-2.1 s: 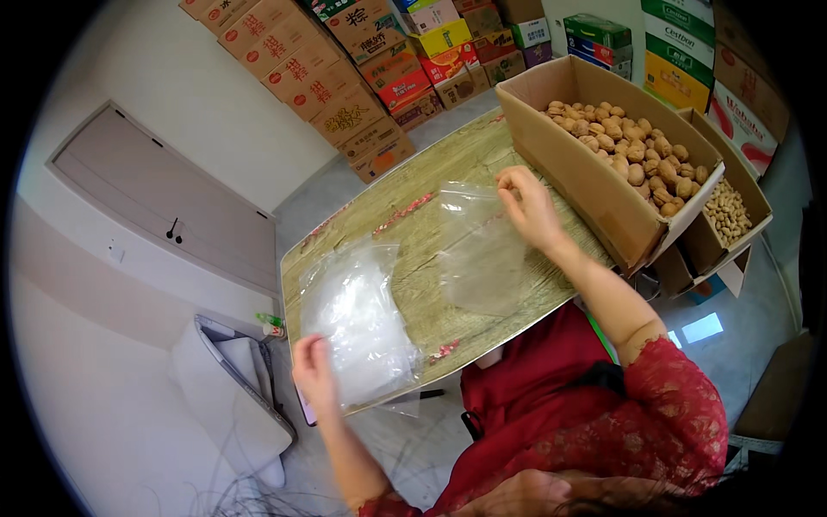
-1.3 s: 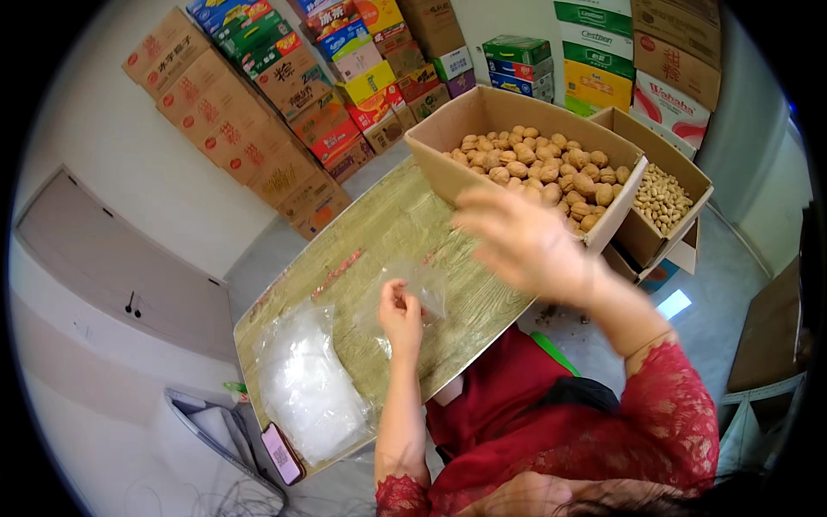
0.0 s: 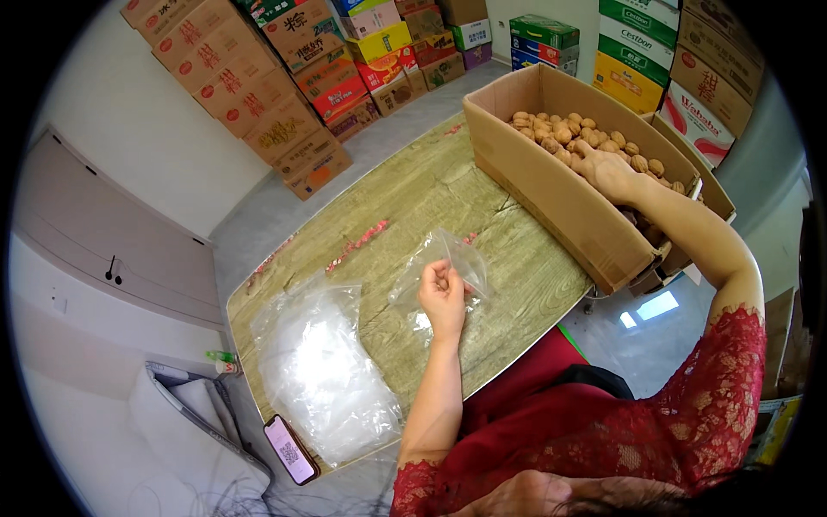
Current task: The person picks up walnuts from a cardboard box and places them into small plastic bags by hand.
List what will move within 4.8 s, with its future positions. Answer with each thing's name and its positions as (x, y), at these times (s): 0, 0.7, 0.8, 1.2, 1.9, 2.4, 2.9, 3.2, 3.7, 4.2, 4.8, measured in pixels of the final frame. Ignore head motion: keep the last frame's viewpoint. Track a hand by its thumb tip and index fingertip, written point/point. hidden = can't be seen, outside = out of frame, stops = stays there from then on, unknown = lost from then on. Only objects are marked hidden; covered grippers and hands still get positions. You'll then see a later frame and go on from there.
clear zip plastic bag: (439, 278) (433, 282) (434, 282) (430, 288) (415, 292) (426, 290) (427, 288) (429, 290) (425, 290) (439, 279) (439, 281)
handful of walnuts: hidden (588, 158) (585, 155) (558, 178) (460, 262) (455, 274) (446, 271) (449, 270) (448, 272) (448, 277) (450, 286)
left hand: (452, 269)/(451, 263) (446, 269)/(443, 263) (446, 269)/(442, 263) (447, 272)/(442, 257) (443, 274)/(433, 251) (443, 273)/(432, 253) (427, 284)/(428, 261) (432, 283)/(425, 255) (432, 278)/(417, 254) (429, 279)/(407, 247) (432, 277)/(409, 248)
right hand: (580, 183)/(573, 171) (583, 178)/(570, 165) (581, 172)/(569, 157) (543, 196)/(529, 170) (455, 280)/(449, 253) (429, 237)/(435, 246) (488, 214)/(477, 185) (605, 174)/(596, 133) (591, 178)/(581, 143) (591, 173)/(583, 158) (592, 162)/(581, 149)

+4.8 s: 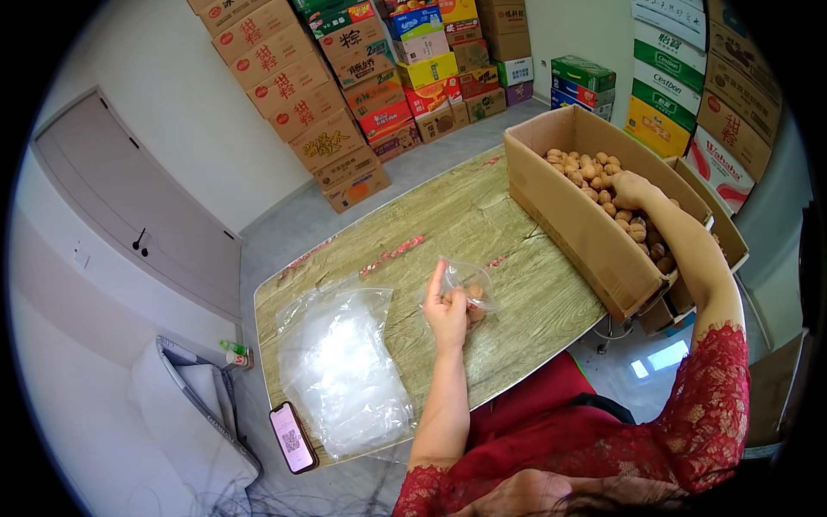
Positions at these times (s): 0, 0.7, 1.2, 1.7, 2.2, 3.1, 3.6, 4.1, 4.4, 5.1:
clear zip plastic bag: (465, 295) (466, 294) (467, 303) (466, 301) (461, 303) (454, 308) (452, 308) (454, 300) (450, 302) (445, 289)
handful of walnuts: (612, 191) (615, 177) (547, 191) (446, 256) (455, 269) (447, 277) (440, 281) (446, 282) hidden hidden
left hand: (460, 290)/(441, 262) (460, 290)/(444, 262) (464, 293)/(446, 263) (457, 288)/(441, 261) (449, 289)/(432, 263) (441, 290)/(420, 260) (437, 293)/(417, 260) (441, 295)/(428, 259) (434, 293)/(414, 261) (431, 289)/(414, 257)
right hand: (615, 200)/(607, 188) (614, 191)/(607, 176) (534, 179)/(522, 156) (448, 268)/(443, 249) (457, 285)/(448, 271) (458, 305)/(442, 293) (454, 306)/(436, 298) (452, 290)/(440, 271) (442, 289)/(437, 271) (608, 235)/(599, 208)

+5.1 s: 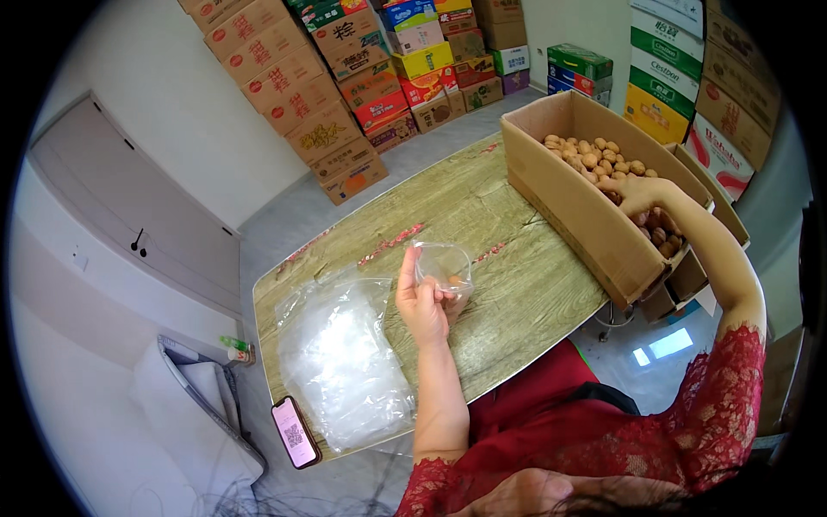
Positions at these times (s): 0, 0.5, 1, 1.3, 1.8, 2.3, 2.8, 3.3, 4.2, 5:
clear zip plastic bag: (445, 278) (451, 279) (451, 281) (452, 279) (454, 279) (456, 278) (456, 279) (458, 280) (462, 289) (443, 281)
handful of walnuts: hidden hidden hidden hidden hidden (620, 190) (620, 193) (505, 244) (443, 269) (435, 272)
left hand: (430, 278)/(412, 247) (437, 275)/(419, 249) (440, 278)/(420, 251) (441, 280)/(422, 251) (441, 281)/(420, 251) (446, 280)/(426, 249) (445, 280)/(424, 250) (449, 281)/(429, 250) (445, 278)/(424, 254) (432, 274)/(410, 258)
right hand: (609, 222)/(599, 194) (604, 213)/(592, 182) (590, 203)/(589, 191) (595, 203)/(597, 196) (609, 216)/(600, 205) (611, 213)/(600, 202) (610, 214)/(603, 205) (513, 248)/(498, 226) (422, 260)/(439, 249) (400, 278)/(397, 256)

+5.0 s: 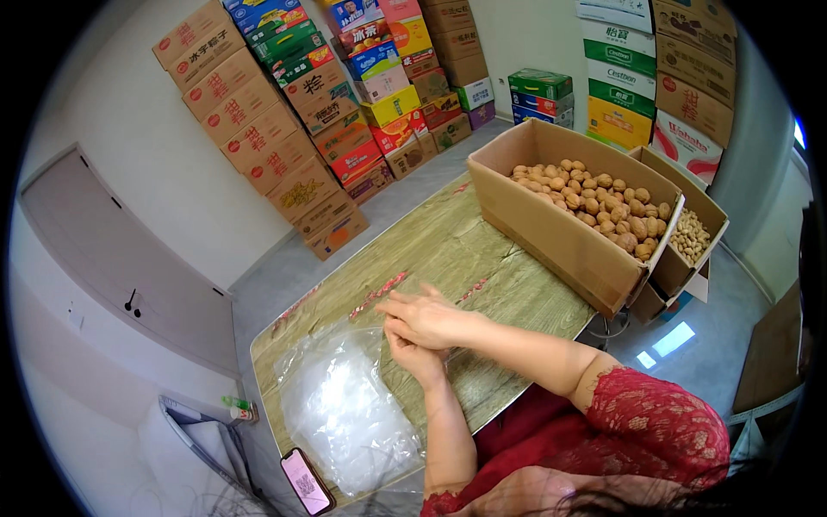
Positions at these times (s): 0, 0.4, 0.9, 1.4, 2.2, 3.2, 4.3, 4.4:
clear zip plastic bag: (432, 322) (422, 320) (422, 325) (427, 339) (450, 335) (454, 336) (454, 343) (454, 343)
left hand: (420, 317)/(398, 305) (420, 321)/(388, 303) (417, 325)/(382, 308) (386, 319)/(379, 305) (411, 318)/(406, 316) (418, 320)/(415, 321) (413, 322)/(410, 324) (410, 322)/(408, 324)
right hand: (390, 325)/(385, 304) (439, 302)/(440, 290) (453, 328)/(448, 313) (464, 335)/(461, 328) (481, 298)/(480, 285) (470, 297)/(470, 283) (454, 310)/(456, 303) (457, 309)/(459, 302)

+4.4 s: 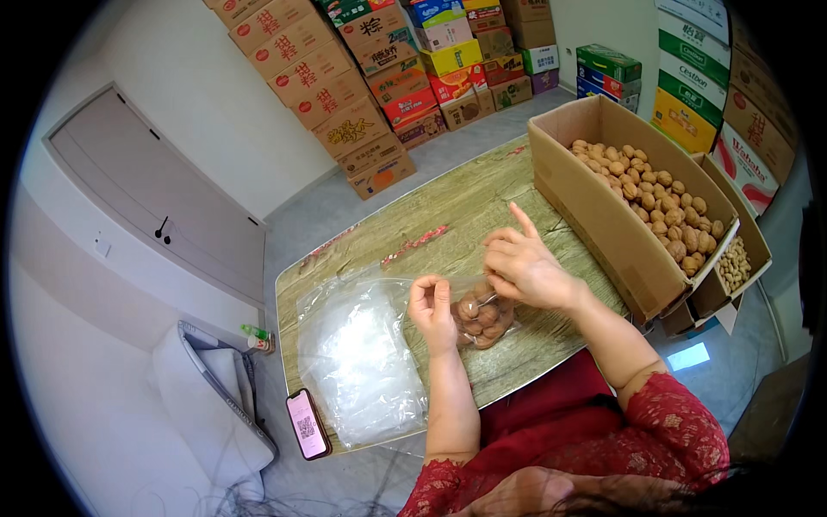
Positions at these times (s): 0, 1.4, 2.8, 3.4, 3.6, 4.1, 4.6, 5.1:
clear zip plastic bag: (483, 311) (487, 295) (488, 303) (477, 313) (471, 317) (472, 306) (486, 292) (439, 285)
left hand: (443, 281)/(440, 282) (465, 271)/(455, 263) (452, 273)/(448, 275) (463, 270)/(461, 272) (455, 270)/(454, 273) (447, 267)/(444, 265) (490, 289)/(447, 268) (443, 279)/(423, 260)
right hand: (494, 277)/(497, 270) (529, 259)/(537, 254) (469, 273)/(471, 263) (478, 265)/(481, 259) (487, 264)/(491, 259) (524, 254)/(527, 250) (534, 251)/(536, 251) (562, 276)/(559, 274)

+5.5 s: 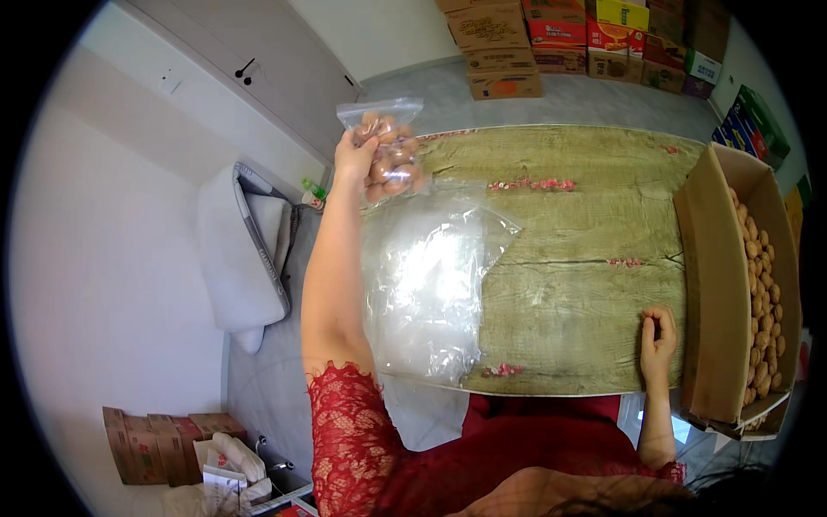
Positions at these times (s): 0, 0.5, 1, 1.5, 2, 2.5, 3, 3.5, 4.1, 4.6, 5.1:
clear zip plastic bag: (388, 153) (372, 180) (383, 174) stops
clear zip plastic bag: hidden hidden (409, 279) (429, 209) (562, 278) (581, 278) (601, 271) (595, 283) (589, 276) stops
left hand: (375, 138)/(368, 132) (341, 180)/(342, 182) (355, 227)/(348, 221) (408, 223)/(415, 212) (545, 273)/(551, 265) (619, 279)/(602, 286) (598, 280)/(592, 282) (601, 285)/(613, 274) (592, 279)/(605, 266) stops
right hand: (650, 320)/(647, 316) (648, 322)/(644, 319) (645, 318)/(642, 316) (632, 296)/(633, 285) (623, 285)/(616, 285) (611, 299)/(617, 299) (659, 285)/(665, 285) (743, 359)/(765, 333) (733, 357)/(753, 322) (731, 345)/(732, 301) (727, 333)/(723, 297)

